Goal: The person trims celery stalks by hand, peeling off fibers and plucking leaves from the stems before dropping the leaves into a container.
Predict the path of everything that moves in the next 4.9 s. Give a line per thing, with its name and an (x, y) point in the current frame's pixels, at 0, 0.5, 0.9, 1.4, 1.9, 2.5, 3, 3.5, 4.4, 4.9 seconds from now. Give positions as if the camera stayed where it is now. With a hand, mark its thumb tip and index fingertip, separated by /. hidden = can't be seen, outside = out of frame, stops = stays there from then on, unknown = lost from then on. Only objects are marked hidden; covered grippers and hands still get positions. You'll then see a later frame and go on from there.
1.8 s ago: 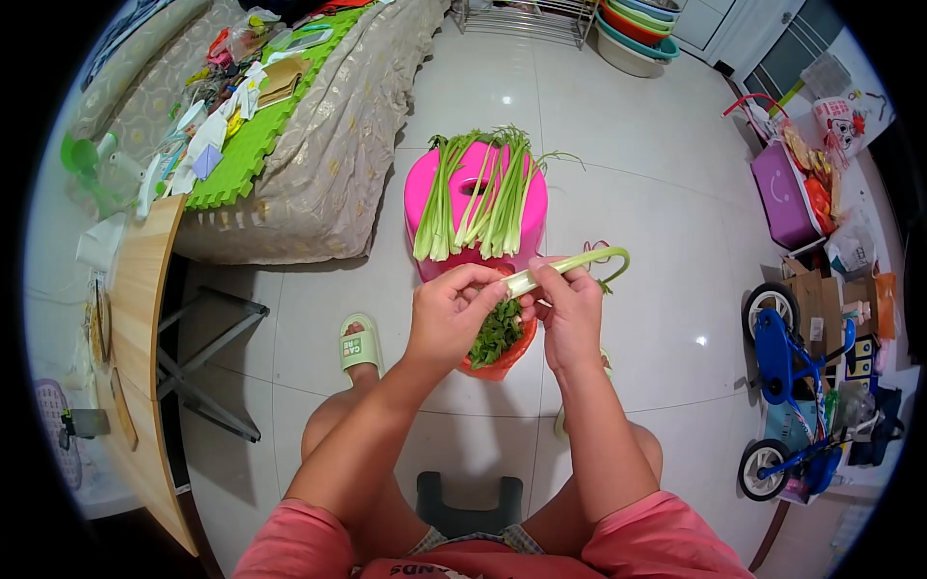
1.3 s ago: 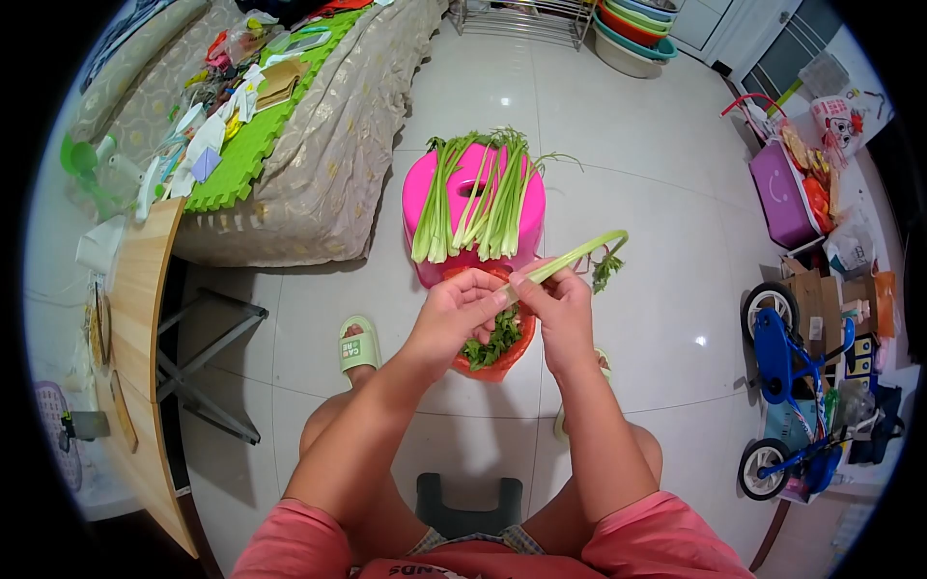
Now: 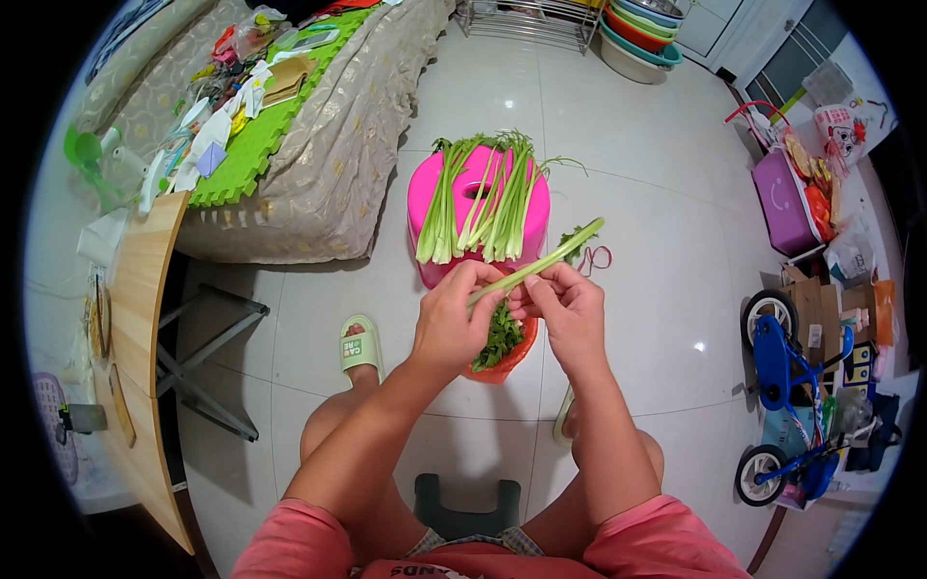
celery stalk: (555, 256) (556, 247) (555, 242) (559, 251) (530, 228) (489, 282) (520, 348) (544, 378) (596, 406) (588, 348)
left hand: (494, 293)/(493, 280) (493, 291)/(492, 278) (495, 288)/(493, 277) (493, 293)/(489, 280) (493, 283)/(491, 272) (484, 256)/(502, 258) (525, 317)/(542, 323) (510, 332)/(513, 320) (561, 312)/(565, 298) (532, 305)/(537, 283)
right hand: (530, 278)/(521, 276) (537, 282)/(526, 281) (538, 270)/(536, 265) (532, 278)/(527, 277) (530, 281)/(526, 260) (481, 317)/(471, 320) (548, 281)/(523, 286) (543, 343)/(529, 340) (617, 323)/(609, 310) (576, 285)/(573, 286)

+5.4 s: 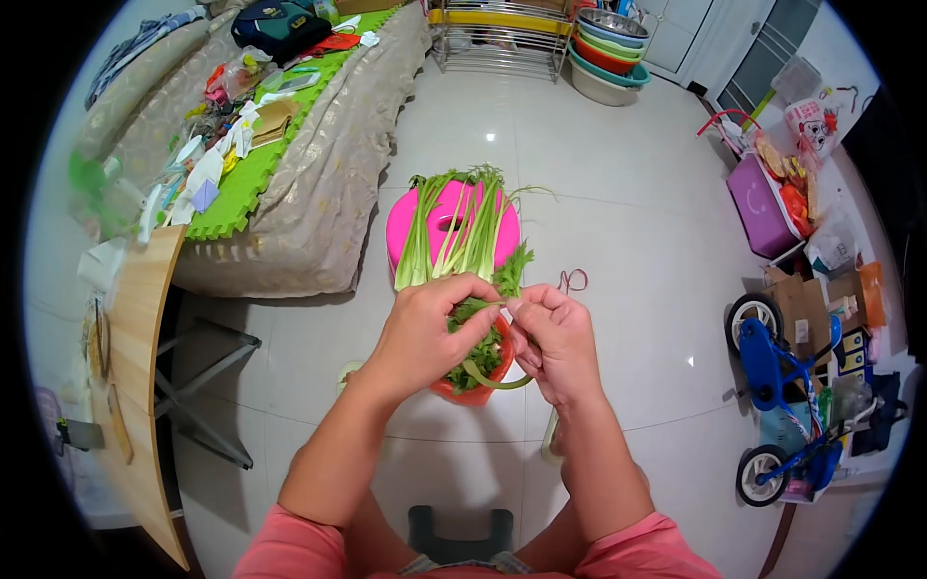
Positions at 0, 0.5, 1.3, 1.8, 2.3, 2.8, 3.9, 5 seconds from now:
celery stalk: (524, 376) (526, 364) (514, 347) (516, 352) (507, 351) (508, 358) (501, 372) (524, 365)
left hand: (491, 311)/(487, 300) (487, 308)/(477, 304) (476, 294)/(480, 290) (482, 320)/(481, 312) (472, 324)/(476, 316) (473, 320)/(467, 327) (490, 321)/(488, 321) (485, 323)/(486, 319)
right hand: (516, 300)/(517, 303) (519, 297)/(514, 301) (501, 309)/(502, 308) (508, 310)/(513, 311) (498, 320)/(497, 318) (491, 324)/(492, 323) (486, 329)/(494, 330) (517, 298)/(509, 305)

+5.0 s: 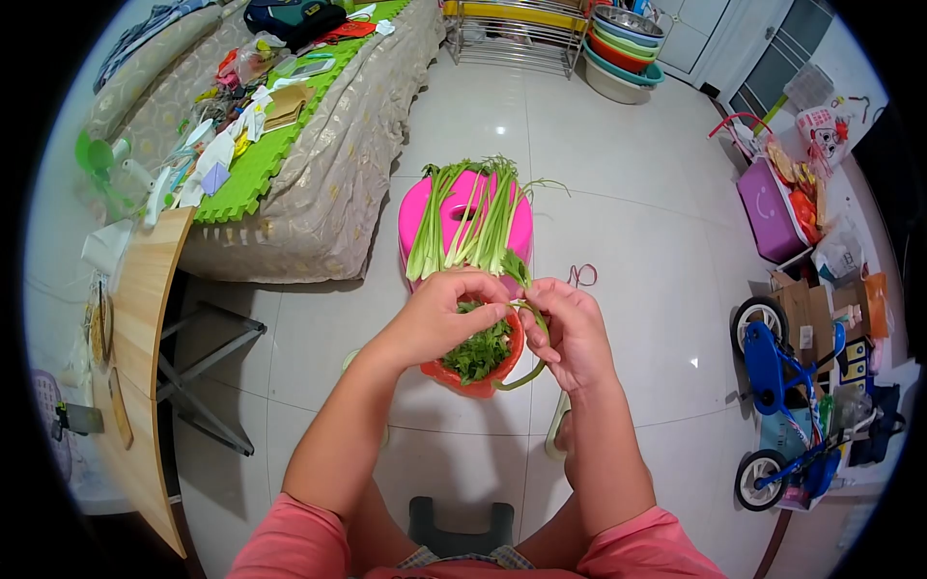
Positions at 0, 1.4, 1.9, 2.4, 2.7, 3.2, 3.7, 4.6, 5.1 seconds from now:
celery stalk: (542, 355) (547, 360) (543, 363) (540, 357) (537, 364) (550, 354) (543, 348) (483, 352) (491, 347)
left hand: (504, 311)/(505, 307) (473, 285)/(473, 280) (497, 298)/(510, 279) (495, 306)/(496, 294) (500, 306)/(499, 298) (469, 284)/(475, 280) (495, 275)/(501, 298) (503, 310)/(503, 303) (504, 294)/(501, 289)
right hand: (537, 286)/(529, 294) (528, 294)/(530, 298) (515, 303)/(520, 301) (516, 302)/(519, 302) (513, 305)/(513, 308) (528, 298)/(525, 302) (533, 298)/(524, 303) (510, 321)/(505, 314) (518, 301)/(513, 300)

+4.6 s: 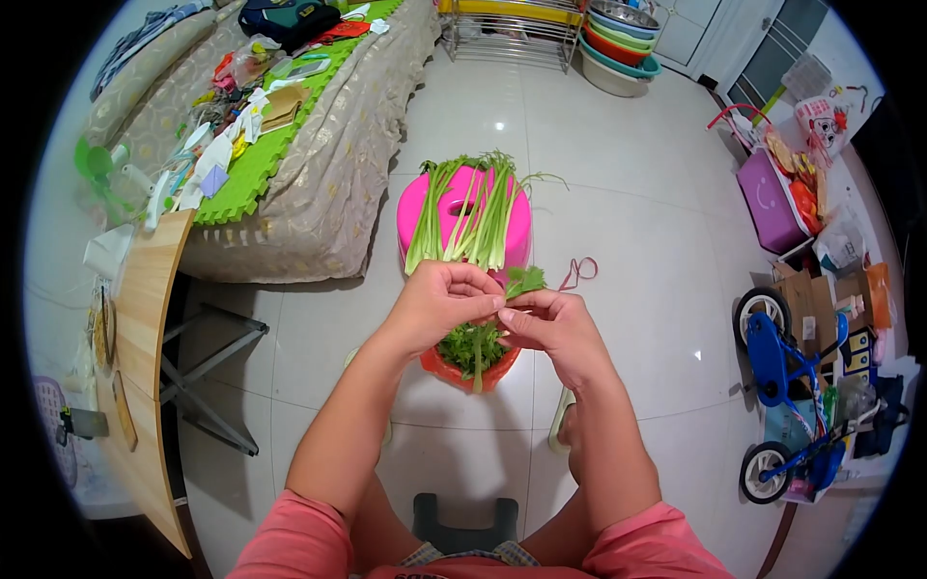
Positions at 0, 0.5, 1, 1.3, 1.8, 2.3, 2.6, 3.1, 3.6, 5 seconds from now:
celery stalk: (479, 345) (488, 340) (490, 339) (490, 340) (488, 339) (487, 342) (487, 344) (487, 348) (493, 344) (505, 335)
left hand: (498, 301)/(498, 295) (499, 285)/(496, 281) (492, 282)/(488, 265) (493, 285)/(483, 263) (495, 287)/(487, 255) (495, 294)/(490, 270) (491, 297)/(486, 268) (493, 299)/(479, 263) (474, 299)/(486, 271) (503, 356)/(503, 345)
right hand: (505, 312)/(500, 306) (513, 292)/(508, 292) (507, 298)/(516, 289) (506, 297)/(509, 290) (511, 293)/(511, 290) (510, 294)/(510, 291) (506, 299)/(508, 301) (503, 306)/(505, 303) (513, 301)/(512, 305) (526, 288)/(523, 292)

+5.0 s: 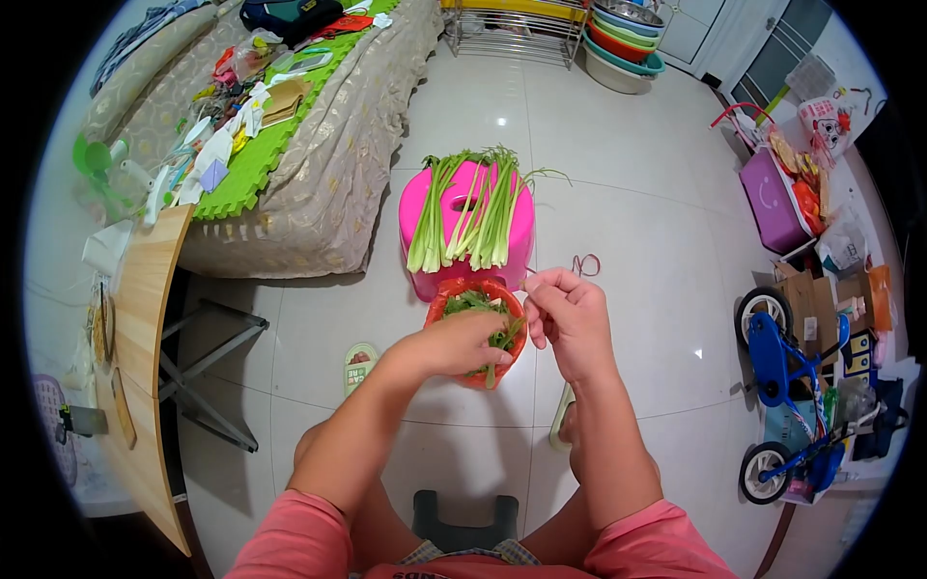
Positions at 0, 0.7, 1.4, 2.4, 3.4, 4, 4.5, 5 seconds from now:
celery stalk: (510, 333) (516, 287) (493, 252) (498, 212) hidden hidden hidden hidden
celery stalk: hidden hidden hidden (433, 219) (438, 215) (426, 210) (565, 236) (576, 251)
left hand: (506, 354)/(507, 343) (500, 295)/(504, 271) (501, 279)/(511, 274) (425, 274)/(418, 278) (426, 257)/(432, 260) (420, 270)/(426, 263) (466, 315)/(479, 310) (476, 324)/(482, 324)
right hand: (532, 285)/(529, 289) (505, 308)/(498, 309) (506, 316)/(503, 324) (484, 246)/(492, 241) (451, 263)/(451, 259) (430, 206)/(421, 196) (517, 292)/(520, 270) (521, 293)/(524, 268)

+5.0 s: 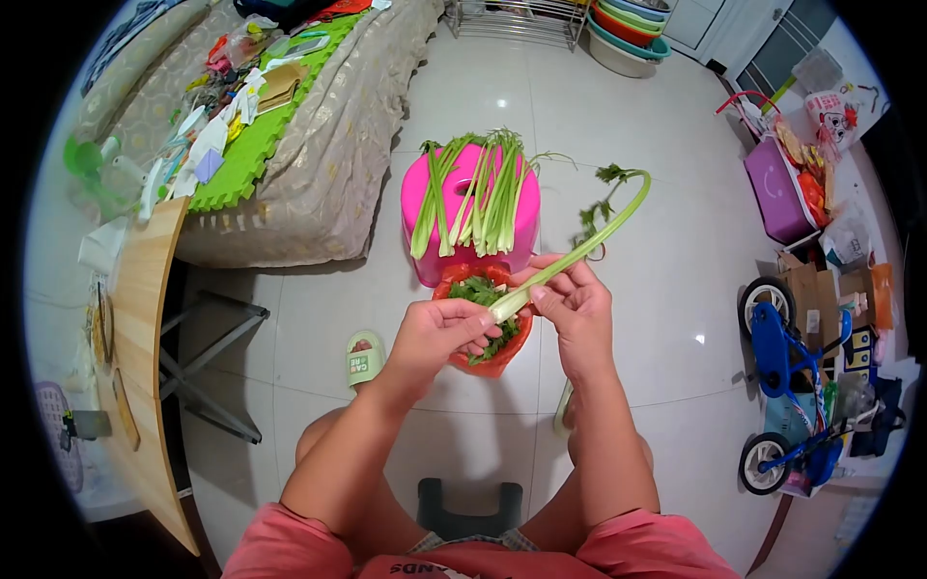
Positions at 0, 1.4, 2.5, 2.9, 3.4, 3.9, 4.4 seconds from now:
celery stalk: (591, 243) (590, 265) (594, 259) (594, 255) (586, 265) (591, 260) (583, 260)
left hand: (487, 318)/(493, 318) (479, 300)/(488, 304) (493, 314)/(497, 316) stops
right hand: (534, 286)/(536, 260) (512, 295)/(539, 271) (523, 294)/(547, 264) (516, 301)/(539, 267) (537, 284)/(555, 262) (526, 291)/(547, 265) (516, 296)/(536, 267)

